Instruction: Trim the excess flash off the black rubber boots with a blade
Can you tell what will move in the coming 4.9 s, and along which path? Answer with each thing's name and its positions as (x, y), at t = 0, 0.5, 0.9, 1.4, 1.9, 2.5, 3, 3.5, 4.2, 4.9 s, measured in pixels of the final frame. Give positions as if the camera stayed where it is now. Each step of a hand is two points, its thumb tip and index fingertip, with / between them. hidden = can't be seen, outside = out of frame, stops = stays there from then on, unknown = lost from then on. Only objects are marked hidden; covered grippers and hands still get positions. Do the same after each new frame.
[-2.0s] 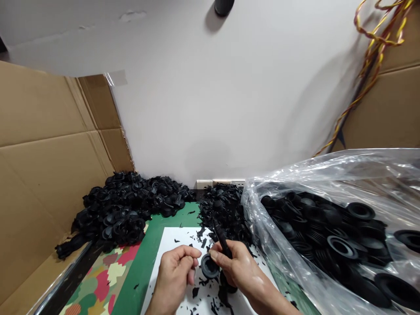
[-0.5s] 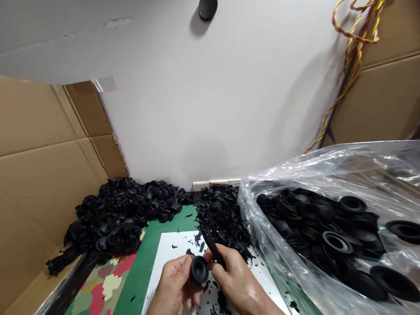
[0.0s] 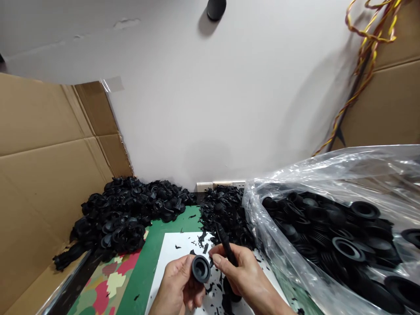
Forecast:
small black ribbed rubber boot: (201, 268) (205, 275) (202, 270) (203, 269) (206, 275) (205, 273) (204, 272) (205, 274) (204, 273) (204, 271)
black-handled trimming tool: (226, 246) (214, 252) (227, 245) (227, 245) (220, 252) (223, 250) (232, 244) (220, 253) (228, 249) (231, 248)
left hand: (195, 253)/(202, 277) (200, 256)/(206, 276) (198, 253)/(205, 276) (197, 252)/(206, 267) (202, 256)/(208, 278) (201, 254)/(206, 280) (200, 255)/(207, 272) (202, 257)/(209, 276) (201, 255)/(208, 272) (200, 254)/(207, 267)
right hand: (212, 254)/(211, 258) (213, 262)/(211, 268) (218, 254)/(213, 256) (217, 254)/(213, 257) (209, 260)/(210, 264) (217, 264)/(211, 264) (222, 253)/(217, 257) (210, 262)/(216, 272) (219, 254)/(222, 262) (219, 254)/(216, 258)

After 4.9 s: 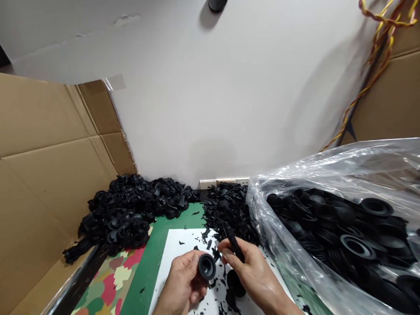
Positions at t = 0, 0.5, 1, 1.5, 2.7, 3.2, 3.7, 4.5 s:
black-handled trimming tool: (234, 244) (232, 249) (231, 250) (227, 250) (226, 247) (233, 242) (248, 246) (241, 252)
left hand: (203, 249)/(210, 262) (200, 247)/(206, 260) (204, 252)/(203, 253) (208, 267)/(208, 250) (208, 265)/(205, 251) (205, 264)/(207, 261) (204, 266)/(207, 272) (208, 270)/(213, 275)
right hand: (222, 249)/(219, 253) (220, 254)/(223, 263) (218, 254)/(222, 265) (213, 256)/(213, 264) (210, 251)/(224, 268) (217, 245)/(219, 252) (230, 248)/(222, 243) (218, 256)/(218, 255)

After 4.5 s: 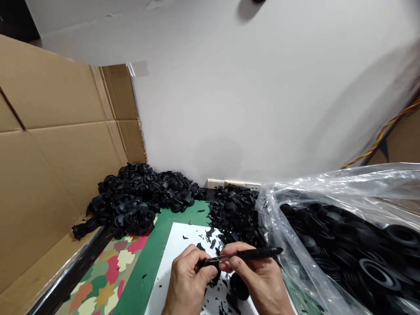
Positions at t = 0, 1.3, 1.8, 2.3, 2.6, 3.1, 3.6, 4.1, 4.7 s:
small black ribbed rubber boot: (209, 265) (212, 265) (214, 265) (211, 259) (210, 256) (213, 255) (215, 255) (216, 255) (213, 253)
black-handled trimming tool: (252, 254) (254, 257) (281, 255) (268, 241) (243, 246) (234, 248) (233, 247) (234, 246) (230, 248)
left hand: (212, 265)/(217, 272) (214, 270)/(217, 269) (215, 270)/(218, 265) (215, 265)/(213, 254) (217, 265)/(212, 251) (214, 260)/(210, 248) (218, 265)/(215, 247) (220, 264)/(211, 247) (215, 254)/(212, 247)
right hand: (228, 254)/(226, 253) (230, 260)/(228, 258) (248, 246)/(245, 245) (254, 236)/(244, 246) (228, 246)/(231, 262) (221, 248)/(230, 268) (220, 249)/(229, 267) (222, 246)/(232, 268) (215, 253)/(221, 271)

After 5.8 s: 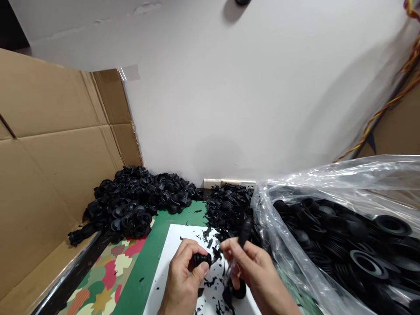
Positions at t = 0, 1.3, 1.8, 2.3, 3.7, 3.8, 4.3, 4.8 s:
black-handled trimming tool: (242, 240) (254, 242) (255, 244) (252, 250) (249, 258) (248, 262) (262, 245) (246, 254)
left hand: (206, 262)/(209, 258) (204, 257)/(206, 258) (201, 258)/(204, 256) (204, 259)/(205, 253) (206, 258)/(207, 260) (205, 258)/(207, 261) (207, 261)/(208, 259) (213, 268)/(213, 262)
right hand: (227, 240)/(221, 252) (238, 239)/(237, 241) (235, 243)/(232, 248) (232, 250)/(225, 250) (227, 260)/(221, 256) (224, 263)/(219, 261) (238, 243)/(235, 242) (222, 256)/(221, 254)

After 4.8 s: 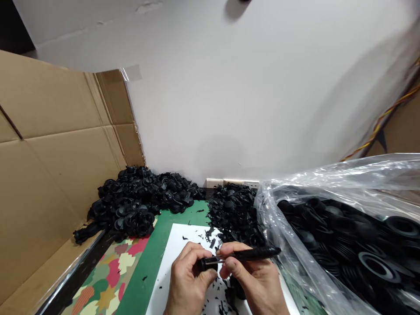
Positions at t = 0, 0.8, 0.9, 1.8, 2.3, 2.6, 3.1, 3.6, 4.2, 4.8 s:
black-handled trimming tool: (249, 255) (270, 261) (272, 247) (252, 257) (261, 241) (264, 243) (264, 248) (251, 259) (248, 257) (270, 252)
right hand: (225, 256)/(224, 254) (241, 252)/(238, 253) (246, 245)/(242, 244) (229, 259)/(226, 260) (243, 238)/(240, 239) (247, 240)/(237, 248) (245, 248)/(234, 252) (226, 262)/(221, 260) (225, 259)/(222, 260) (244, 246)/(242, 244)

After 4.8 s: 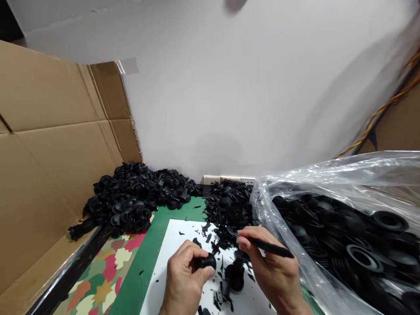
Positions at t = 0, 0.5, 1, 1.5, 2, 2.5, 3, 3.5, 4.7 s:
small black ribbed rubber boot: (207, 262) (205, 257) (204, 254) (212, 252) (211, 251) (213, 253) (212, 253) (211, 251) (207, 249)
black-handled trimming tool: (264, 246) (247, 240) (224, 244) (229, 242) (225, 244) (232, 237) (231, 238) (232, 240) (222, 243)
left hand: (210, 268)/(209, 262) (208, 263)/(207, 255) (209, 261)/(205, 247) (215, 261)/(210, 240) (215, 260)/(211, 240) (211, 255)/(209, 245) (214, 264)/(207, 244) (211, 259)/(205, 243) (211, 257)/(203, 241)
right hand: (240, 240)/(237, 239) (236, 234)/(231, 249) (212, 252)/(215, 262) (218, 246)/(222, 258) (216, 251)/(217, 260) (222, 242)/(228, 259) (220, 241)/(225, 259) (220, 242)/(224, 262) (211, 251)/(215, 260)

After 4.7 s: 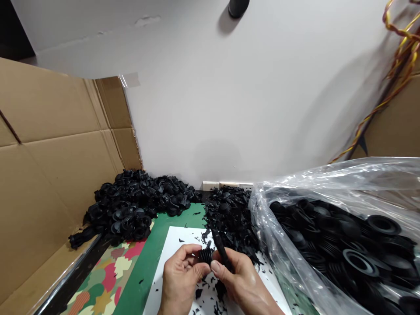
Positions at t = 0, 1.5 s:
right hand: (210, 258)/(215, 268) (216, 251)/(221, 265)

